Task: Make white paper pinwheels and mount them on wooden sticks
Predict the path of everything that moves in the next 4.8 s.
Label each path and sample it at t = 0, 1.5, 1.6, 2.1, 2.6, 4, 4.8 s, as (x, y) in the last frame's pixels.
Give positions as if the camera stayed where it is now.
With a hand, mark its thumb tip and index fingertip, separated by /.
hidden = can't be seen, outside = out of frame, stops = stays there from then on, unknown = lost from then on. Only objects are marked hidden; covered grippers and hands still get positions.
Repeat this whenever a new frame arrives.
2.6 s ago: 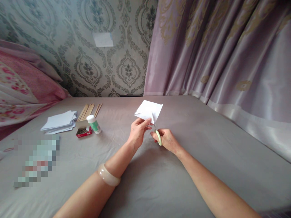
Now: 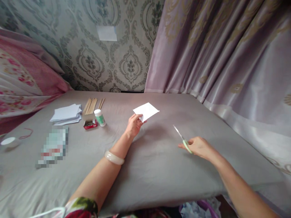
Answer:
white paper square: (146, 111) (147, 131) stops
green-handled scissors: (184, 140) hidden hidden (229, 158) stops
green and white glue stick: (100, 118) (100, 118) (100, 118) (100, 118) (100, 119) (160, 121) (150, 122)
left hand: (143, 115)/(142, 114) (138, 132)/(138, 129) (140, 132)/(139, 129) (130, 123)/(129, 124) (105, 119)/(98, 118) (150, 139)/(150, 138) (153, 142)/(151, 136)

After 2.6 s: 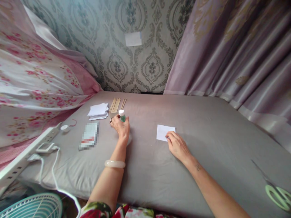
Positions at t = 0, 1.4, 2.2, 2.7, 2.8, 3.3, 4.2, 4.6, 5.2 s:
green and white glue stick: (122, 117) (179, 125) (168, 125) (170, 124) (170, 125) (169, 126) (167, 123) (168, 123) (166, 125)
left hand: (126, 117)/(121, 116) (167, 142)/(167, 142) (170, 146)/(167, 139) stops
right hand: (168, 138)/(164, 138) (177, 124)/(179, 123) (165, 129)/(166, 128) (165, 127)/(167, 127) (165, 128)/(167, 128) (165, 128)/(166, 127) stops

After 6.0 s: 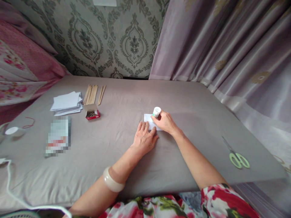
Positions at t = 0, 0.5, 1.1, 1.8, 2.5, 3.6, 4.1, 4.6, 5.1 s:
green and white glue stick: (156, 113) (154, 114) (156, 115) (164, 111) (159, 114) (166, 108) (155, 112) (150, 119) (122, 105)
left hand: (157, 136)/(155, 127) (157, 136)/(155, 127) (157, 137)/(155, 127) (157, 136)/(155, 128) (157, 136)/(155, 128) (157, 136)/(156, 128) (154, 123)/(149, 116) (153, 123)/(150, 120) (127, 110)/(125, 107)
right hand: (152, 117)/(153, 117) (151, 117)/(153, 116) (151, 118)/(153, 117) (159, 113)/(160, 113) (155, 118)/(155, 117) (161, 109)/(161, 108) (160, 112)/(159, 113) (152, 120)/(147, 124) (161, 121)/(159, 121)

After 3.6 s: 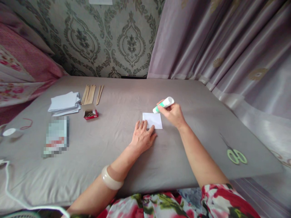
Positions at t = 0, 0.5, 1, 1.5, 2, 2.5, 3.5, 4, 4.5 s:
green and white glue stick: (163, 105) (152, 110) (147, 117) (119, 104) (104, 105) (100, 107) stops
left hand: (156, 134)/(154, 126) (152, 121)/(147, 114) (151, 121)/(148, 118) (125, 109)/(123, 106) (109, 108)/(106, 106) (105, 110)/(101, 108) (106, 111)/(101, 112) (111, 115)/(107, 116) (148, 127)/(152, 124)
right hand: (159, 107)/(159, 106) (158, 110)/(157, 111) (150, 118)/(145, 122) (160, 119)/(158, 119) (156, 128)/(154, 125) (159, 126)/(155, 125) (153, 129)/(152, 130) (154, 127)/(152, 129) (155, 126)/(153, 127)

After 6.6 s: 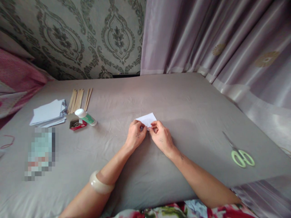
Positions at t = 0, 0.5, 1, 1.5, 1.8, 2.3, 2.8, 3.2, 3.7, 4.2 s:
left hand: (145, 127)/(146, 129) (145, 127)/(146, 128) (146, 133)/(148, 135) (147, 138)/(149, 136) (147, 138)/(148, 136) (145, 136)/(148, 133) (144, 135)/(148, 130) (143, 132)/(148, 128) stops

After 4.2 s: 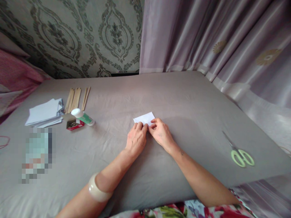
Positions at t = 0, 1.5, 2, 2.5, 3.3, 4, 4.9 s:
left hand: (142, 132)/(147, 129) (143, 129)/(147, 128) (143, 130)/(146, 129) (143, 128)/(145, 128) (139, 124)/(143, 124) (155, 137)/(158, 134) (142, 133)/(148, 130)
right hand: (149, 127)/(150, 122) (148, 126)/(149, 122) (148, 126)/(149, 122) (158, 118)/(159, 117) (160, 119)/(159, 118) (160, 120)/(159, 119) (158, 125)/(155, 120)

